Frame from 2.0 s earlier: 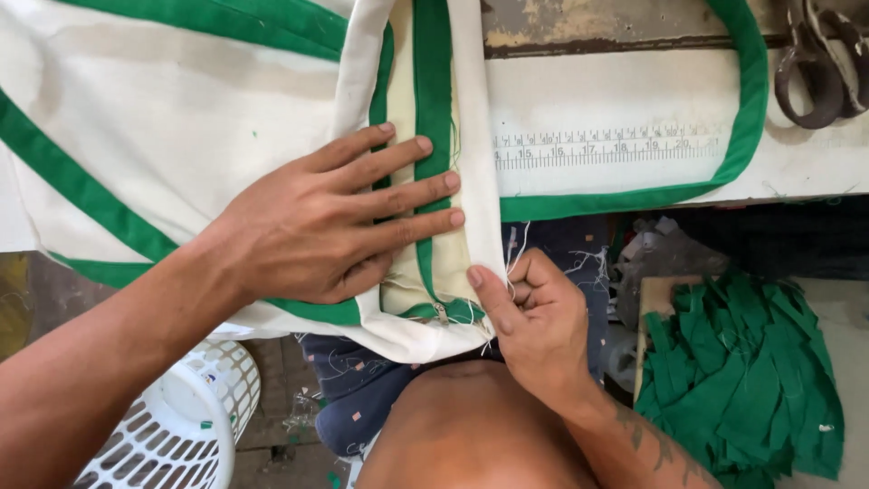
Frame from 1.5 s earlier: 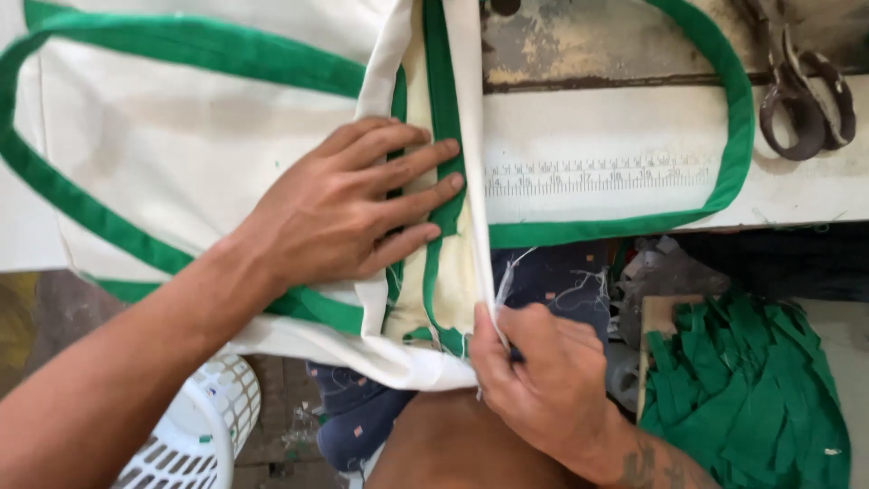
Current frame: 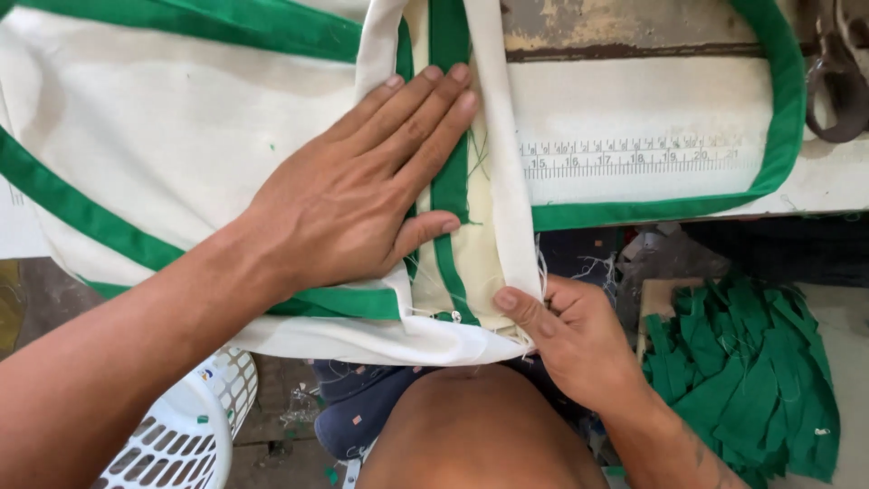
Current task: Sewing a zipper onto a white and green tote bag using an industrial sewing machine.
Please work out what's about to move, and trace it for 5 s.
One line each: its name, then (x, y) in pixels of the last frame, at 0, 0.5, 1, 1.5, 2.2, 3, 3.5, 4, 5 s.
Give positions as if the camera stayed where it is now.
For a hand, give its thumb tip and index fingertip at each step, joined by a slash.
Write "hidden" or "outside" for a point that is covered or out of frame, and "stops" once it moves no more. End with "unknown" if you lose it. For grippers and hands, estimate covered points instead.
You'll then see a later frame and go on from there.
white tote bag with green straps and zipper: (278, 143) (285, 144) (278, 146) (280, 149) (295, 142) (258, 128) (262, 123) (263, 121) (267, 103)
left hand: (465, 225)/(474, 101) (410, 244)/(493, 232) (408, 280)/(475, 238) (428, 276)/(473, 209) (465, 239)/(479, 214) (432, 269)/(481, 211) (438, 233)/(464, 156) (451, 186)/(439, 168) (450, 157)/(463, 66)
right hand: (502, 295)/(504, 325) (487, 307)/(475, 302) (462, 313)/(470, 302) (491, 309)/(497, 341) (500, 319)/(511, 342) (480, 167)/(487, 94) (478, 200)/(479, 74) (468, 205)/(467, 97) (471, 162)/(473, 17)

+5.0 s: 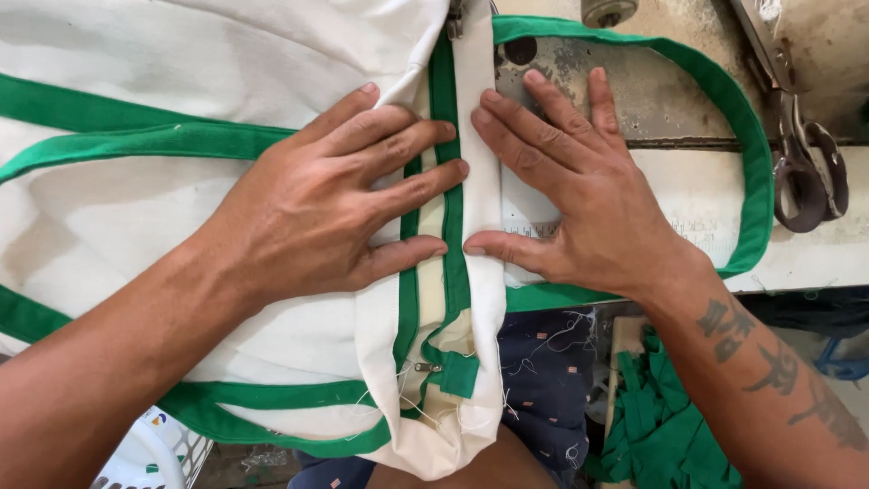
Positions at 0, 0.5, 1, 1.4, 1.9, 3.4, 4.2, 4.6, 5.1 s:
white tote bag with green straps and zipper: (265, 197) (271, 172) (272, 137) (247, 92) (246, 164) (255, 134) (251, 140) stops
left hand: (452, 250)/(468, 167) (448, 227)/(467, 153) (434, 170)/(453, 91) (420, 135)/(449, 51) (458, 455)/(449, 415) (438, 208)/(445, 209) (440, 265)/(438, 248) (441, 256)/(467, 212) (446, 264)/(453, 220)
right hand: (469, 247)/(477, 119) (467, 238)/(464, 135) (464, 185)/(456, 82) (461, 157)/(461, 52) (480, 292)/(492, 301) (497, 300)/(524, 288) (475, 338)/(476, 307) (479, 335)/(474, 312) (459, 334)/(457, 308)

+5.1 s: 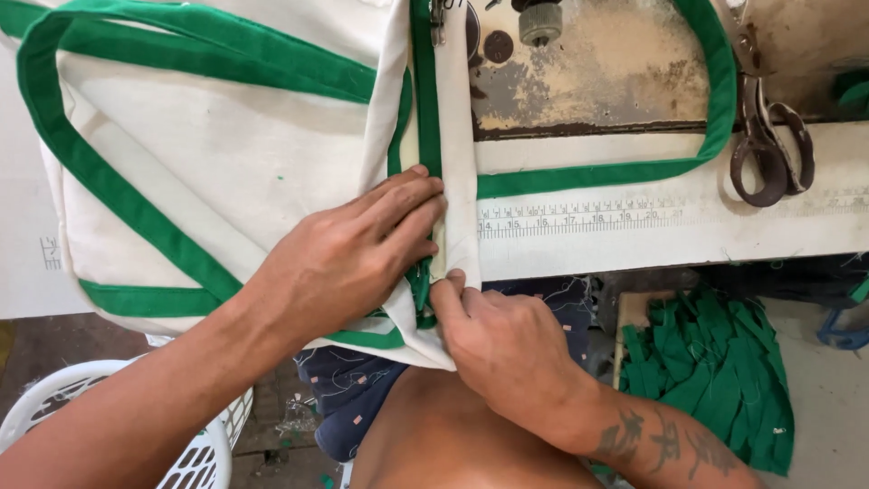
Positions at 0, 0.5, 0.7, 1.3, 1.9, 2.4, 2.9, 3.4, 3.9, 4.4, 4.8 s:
white tote bag with green straps and zipper: (272, 143) (271, 142) (267, 141) (269, 139) (269, 108) (245, 40) (222, 26) (242, 64) (251, 84) (271, 59) (258, 72)
left hand: (435, 238)/(440, 200) (417, 246)/(450, 204) (406, 201)/(422, 179) (420, 239)/(453, 184) (412, 194)/(442, 153) (400, 116)/(430, 81) (348, 197)/(351, 201) (437, 206)/(422, 169) (456, 144)/(432, 124) (423, 307)/(455, 276) (434, 184)/(429, 161)
right hand: (453, 300)/(453, 278) (452, 247)/(445, 177) (450, 250)/(444, 180) (449, 252)/(446, 178) (451, 225)/(447, 140) (453, 161)/(441, 77) (452, 137)/(436, 49) (437, 304)/(452, 291) (411, 329)/(440, 299) (755, 118)/(793, 93) (464, 215)/(492, 221)

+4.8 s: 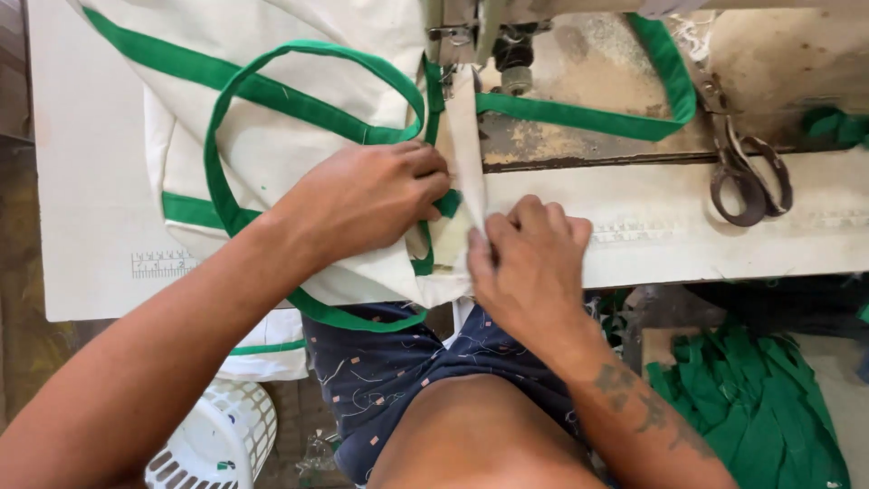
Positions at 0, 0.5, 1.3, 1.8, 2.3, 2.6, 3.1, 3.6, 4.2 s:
white tote bag with green straps and zipper: (306, 122) (290, 122) (295, 128) (294, 123) (286, 111) (283, 108) (284, 110) (283, 125) (293, 126)
left hand: (441, 208)/(437, 190) (437, 227)/(423, 210) (437, 197)/(448, 171) (436, 161)/(433, 113) (431, 148)/(440, 79) (436, 183)/(435, 111) (428, 206)/(461, 152) (429, 244)/(419, 186) (460, 311)/(440, 293)
right hand: (468, 234)/(493, 240) (462, 244)/(475, 252) (457, 212)/(450, 163) (450, 225)/(447, 167) (451, 216)/(446, 155) (453, 213)/(445, 153) (450, 209)/(447, 155) (492, 186)/(508, 141) (453, 276)/(453, 250)

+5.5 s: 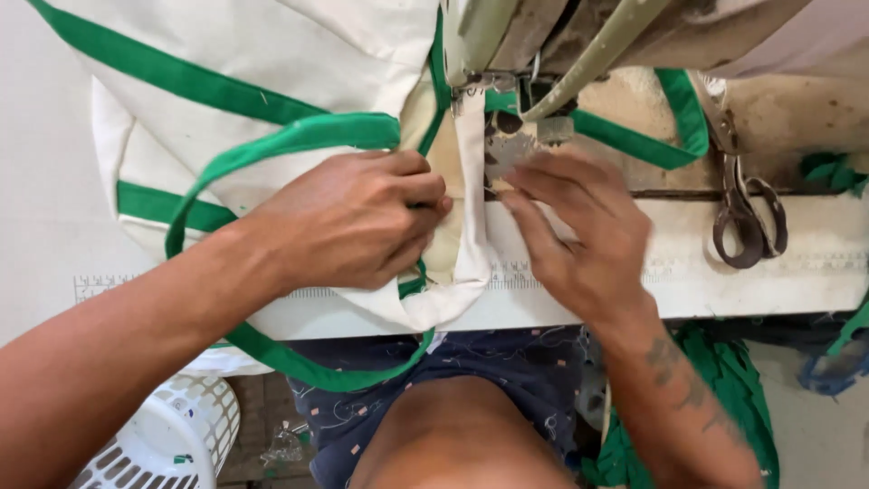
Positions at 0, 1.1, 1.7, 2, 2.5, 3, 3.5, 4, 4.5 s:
white tote bag with green straps and zipper: (278, 122) (275, 121) (251, 94) (301, 59) (282, 65) (251, 150) (278, 162) (287, 171) (276, 179)
left hand: (444, 236)/(422, 222) (428, 227)/(457, 184) (421, 238)/(447, 172) (409, 280)/(400, 298) (455, 283)/(475, 212) (452, 287)/(467, 273) (429, 263)/(459, 234) (455, 269)/(471, 232) (432, 281)/(474, 229)
right hand: (504, 214)/(509, 190) (462, 235)/(461, 181) (462, 205)/(460, 146) (497, 225)/(458, 195) (482, 265)/(436, 236) (484, 323)/(458, 310) (480, 323)/(462, 300) (481, 333)/(468, 305) (487, 292)/(468, 238)

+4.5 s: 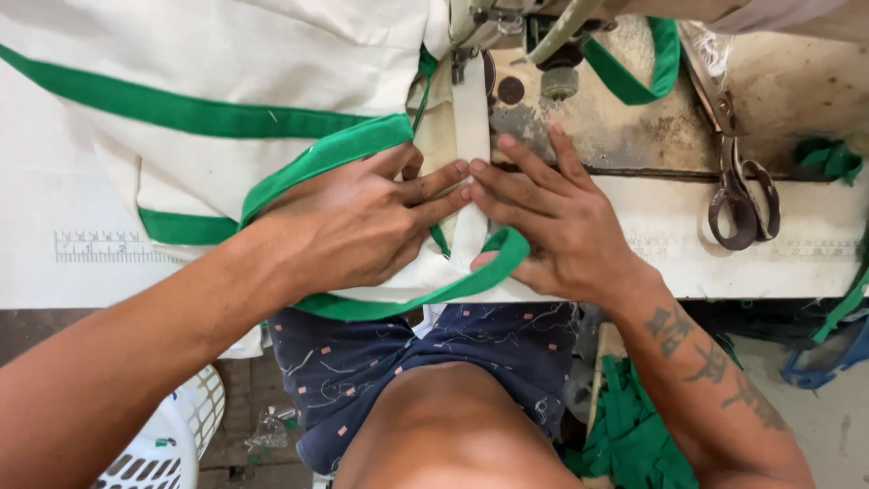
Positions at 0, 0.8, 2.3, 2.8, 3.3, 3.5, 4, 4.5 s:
white tote bag with green straps and zipper: (272, 122) (264, 99) (246, 77) (245, 125) (197, 109) (218, 116) (244, 128) (241, 133)
left hand: (427, 239)/(471, 187) (417, 226)/(463, 174) (367, 216)/(388, 212) (485, 290)/(458, 300) (401, 207)/(375, 216) (428, 284)/(406, 227) (483, 298)/(443, 183) (428, 219)/(466, 152)
right hand: (482, 252)/(465, 193) (462, 219)/(462, 153) (448, 325)/(464, 286) (474, 267)/(461, 217) (481, 195)/(466, 180) (472, 251)/(451, 227) (479, 194)/(468, 143) (450, 235)/(469, 105)

